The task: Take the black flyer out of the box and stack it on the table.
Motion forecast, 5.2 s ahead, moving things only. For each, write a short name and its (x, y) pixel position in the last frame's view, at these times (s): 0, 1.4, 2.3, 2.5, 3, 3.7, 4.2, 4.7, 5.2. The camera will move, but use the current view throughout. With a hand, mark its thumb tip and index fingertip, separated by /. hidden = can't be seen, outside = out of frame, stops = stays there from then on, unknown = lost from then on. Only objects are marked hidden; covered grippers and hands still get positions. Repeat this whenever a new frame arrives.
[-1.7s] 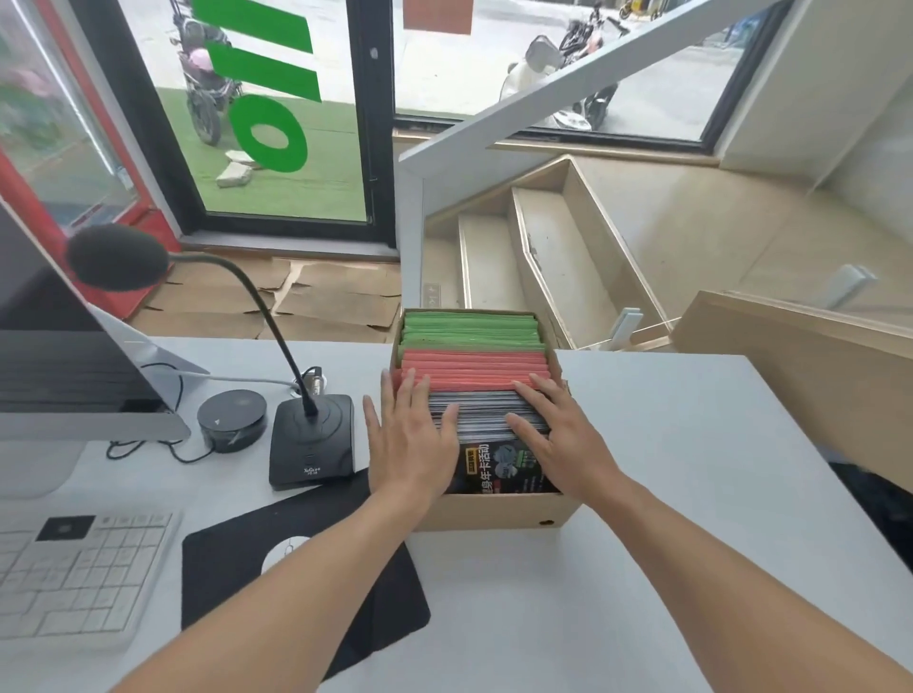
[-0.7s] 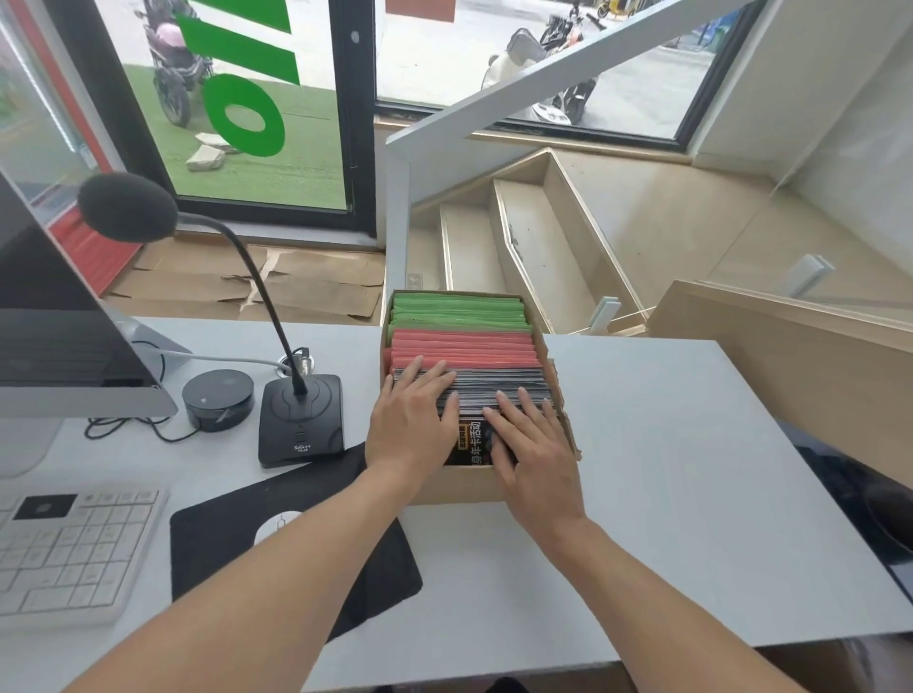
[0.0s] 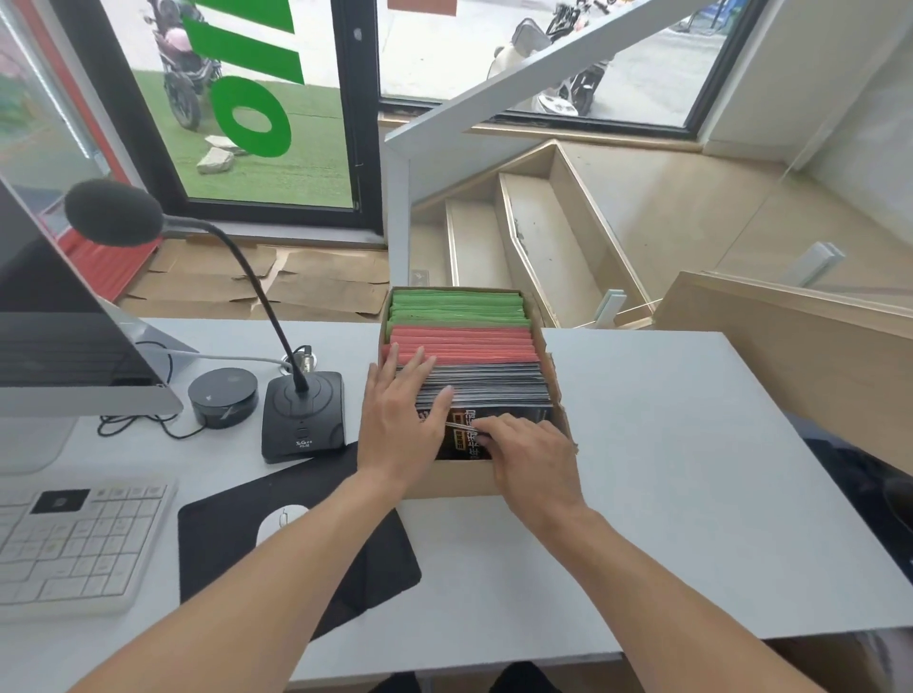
bunch of black flyers: (465, 437) (721, 447) (731, 456) (741, 428) (729, 418) (702, 390) (707, 374) stops
left hand: (450, 385)/(433, 351) (754, 441)/(703, 394) (743, 434)/(728, 434) (763, 403)/(738, 402) (750, 383)/(739, 385) (729, 433)/(679, 367) (720, 413)/(682, 354) (716, 404)/(685, 354) (720, 406)/(678, 353)
right hand: (483, 435)/(475, 427) (787, 415)/(768, 420) (787, 410)/(770, 431) (793, 397)/(775, 398) (751, 398)/(740, 385) (735, 370)/(734, 363) (729, 364)/(747, 340) (723, 360)/(726, 343) (722, 353)/(723, 324)

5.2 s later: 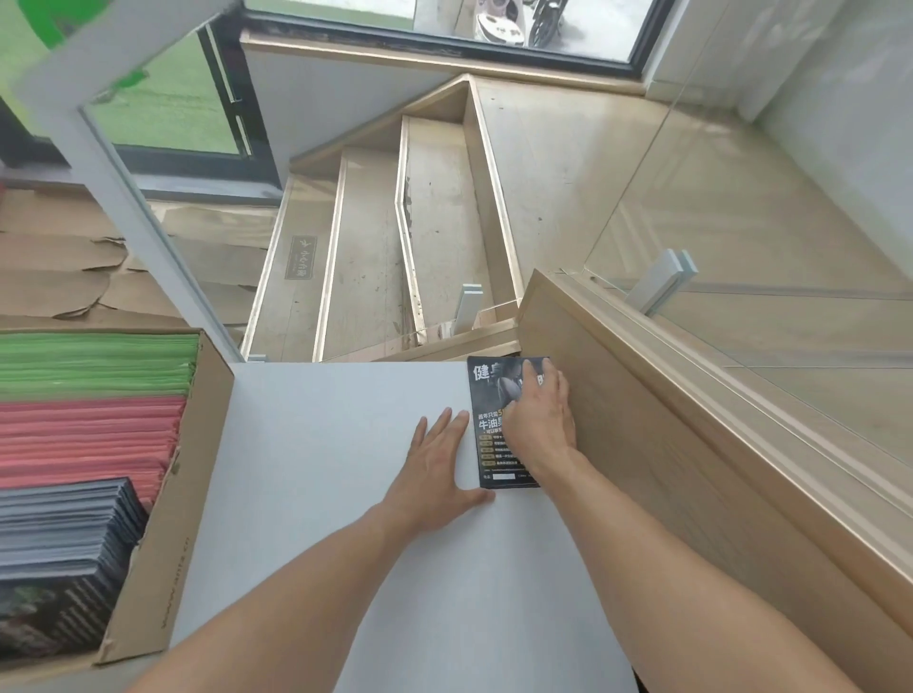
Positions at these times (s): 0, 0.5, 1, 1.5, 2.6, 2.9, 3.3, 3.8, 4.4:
bunch of black flyers: (50, 612) (50, 612) (50, 612) (50, 612) (148, 500) (319, 523) (392, 553) (423, 521) (513, 404)
left hand: (495, 484)/(462, 404) (269, 479)/(268, 450) outside outside outside (222, 545)/(234, 518) (324, 582)/(323, 544) (373, 529)/(378, 499) (503, 441)/(473, 382)
right hand: (519, 405)/(533, 361) (320, 417)/(308, 390) (55, 636)/(36, 561) (49, 649)/(34, 580) (201, 534)/(192, 527) (331, 523)/(331, 487) (414, 570)/(419, 548) (449, 541)/(444, 493) (543, 413)/(540, 385)

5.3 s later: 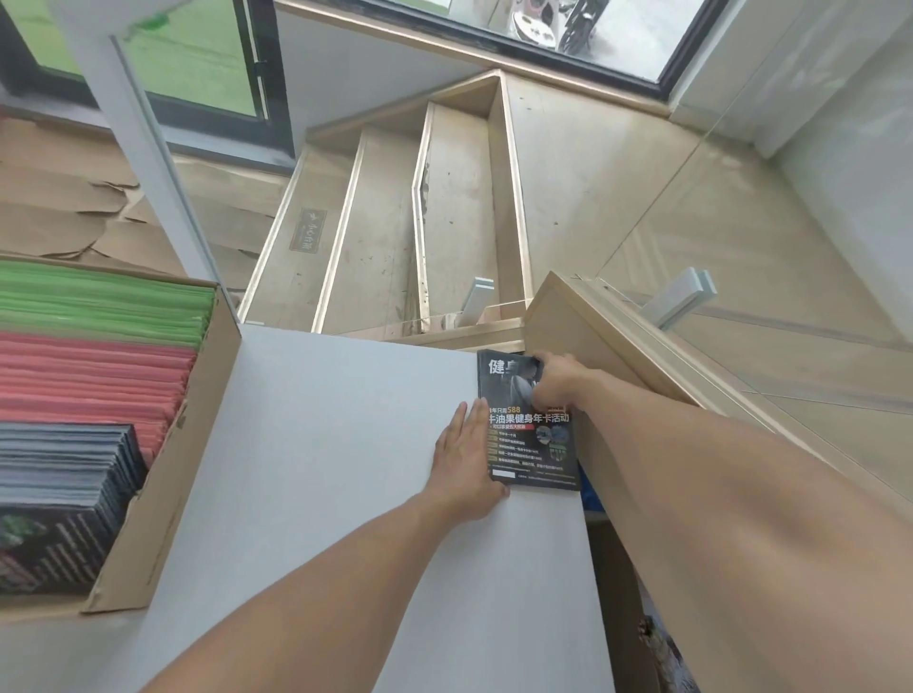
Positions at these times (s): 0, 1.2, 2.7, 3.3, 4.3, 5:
bunch of black flyers: (46, 550) (46, 550) (46, 550) outside (426, 511) (412, 522)
left hand: (507, 477)/(478, 395) (9, 493)/outside outside outside (377, 537)/(380, 519) (381, 520)/(353, 480)
right hand: (527, 393)/(536, 354) (120, 481)/(83, 445) outside outside (455, 530)/(465, 497) (453, 491)/(455, 490)

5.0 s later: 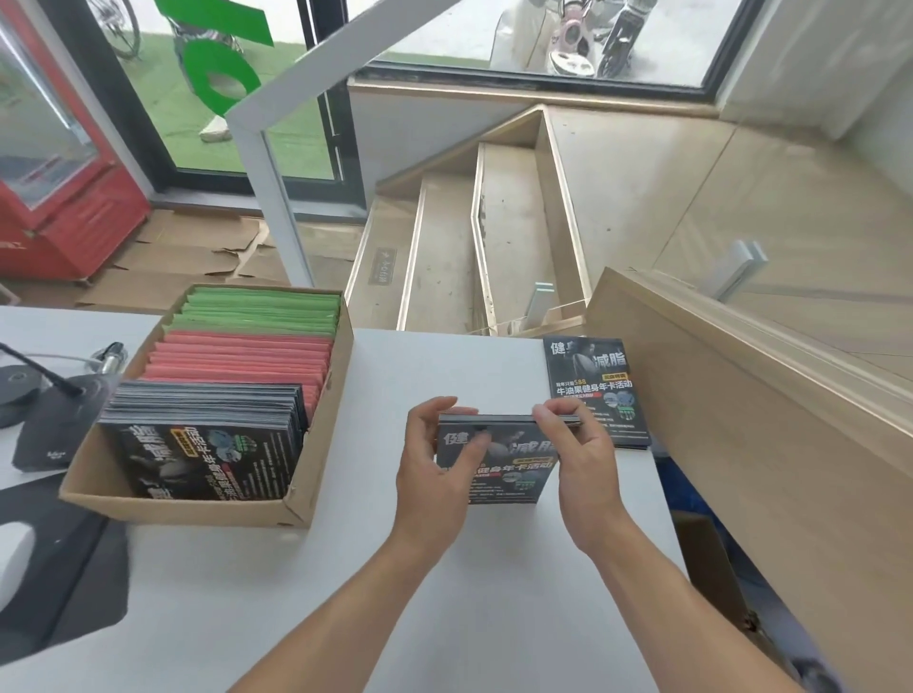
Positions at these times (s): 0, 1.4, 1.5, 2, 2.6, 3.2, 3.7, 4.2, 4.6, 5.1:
bunch of black flyers: (502, 459) (584, 386) (584, 385) (595, 391) (592, 391) (592, 391) (589, 386) (595, 390) stops
left hand: (481, 437)/(458, 407) (575, 445)/(546, 376) (572, 443)/(545, 374) (582, 440)/(548, 358) (573, 431)/(545, 367) (584, 442)/(544, 366) (496, 423)/(482, 368) (215, 451)/(171, 415) (208, 473)/(164, 427) (201, 473)/(166, 424)
right hand: (535, 407)/(537, 414) (610, 382)/(632, 367) (605, 385)/(634, 359) (575, 352)/(582, 331) (580, 349)/(577, 331) (590, 350)/(596, 325) (564, 393)/(570, 366) (265, 452)/(250, 401) (247, 464)/(241, 411) (253, 464)/(245, 413)

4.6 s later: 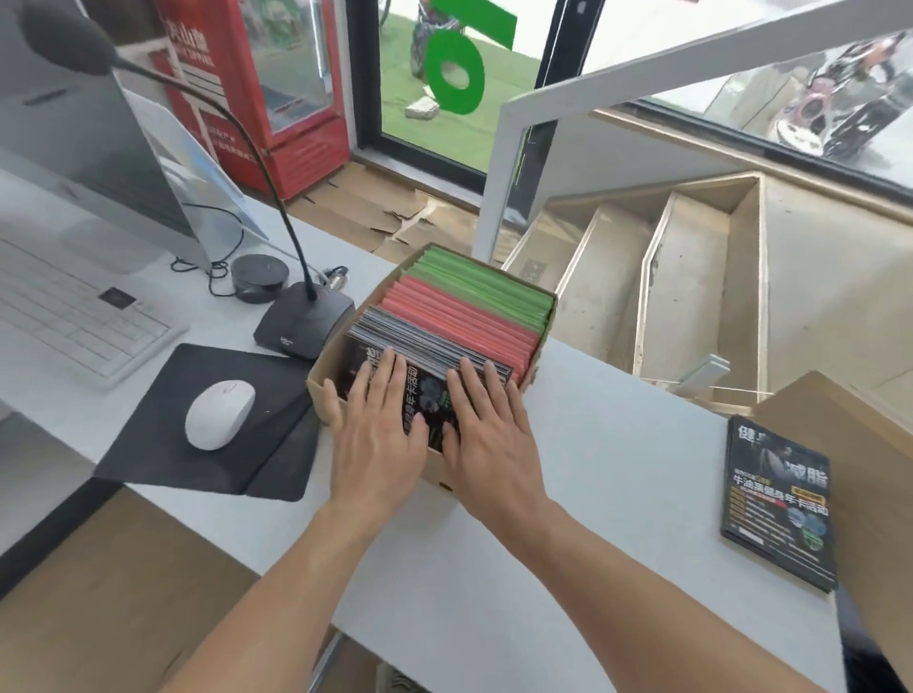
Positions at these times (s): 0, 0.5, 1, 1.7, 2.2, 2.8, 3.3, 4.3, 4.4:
bunch of black flyers: (425, 400) (425, 400) (419, 396) (625, 423) (695, 519) (709, 530) (698, 519) (771, 487) (765, 489)
left hand: (417, 414)/(394, 358) (413, 411)/(397, 356) (415, 415)/(392, 358) (597, 416)/(605, 390) (700, 500)/(686, 474) (719, 469)/(721, 476) (719, 501)/(687, 485) (777, 534)/(750, 450) (773, 540)/(739, 456)
right hand: (452, 421)/(458, 371) (456, 422)/(460, 374) (437, 413)/(431, 384) (680, 471)/(680, 459) (758, 527)/(765, 500) (782, 493)/(776, 491) (737, 512)/(751, 494) (814, 506)/(845, 488) (808, 507)/(844, 493)

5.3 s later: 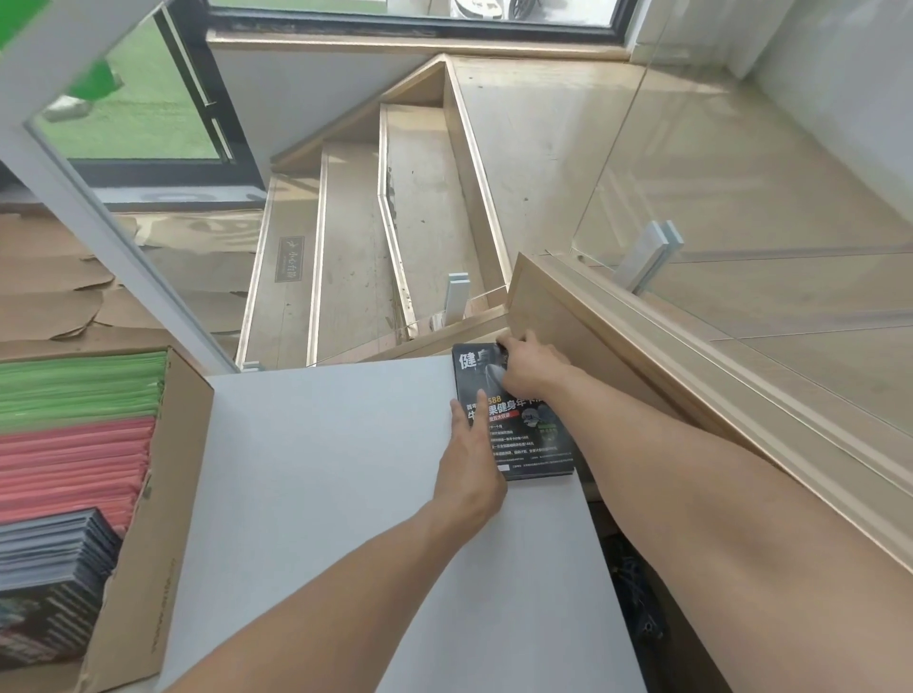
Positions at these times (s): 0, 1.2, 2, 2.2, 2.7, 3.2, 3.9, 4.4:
bunch of black flyers: (40, 623) (40, 623) (40, 623) (40, 623) (40, 623) outside (113, 509) (379, 494)
left hand: (486, 469)/(477, 388) (295, 520)/(254, 473) outside outside outside outside outside (316, 526)/(331, 503)
right hand: (491, 367)/(501, 342) (359, 449)/(349, 417) (7, 635)/outside outside outside outside (156, 542)/(150, 474) (396, 510)/(386, 469)

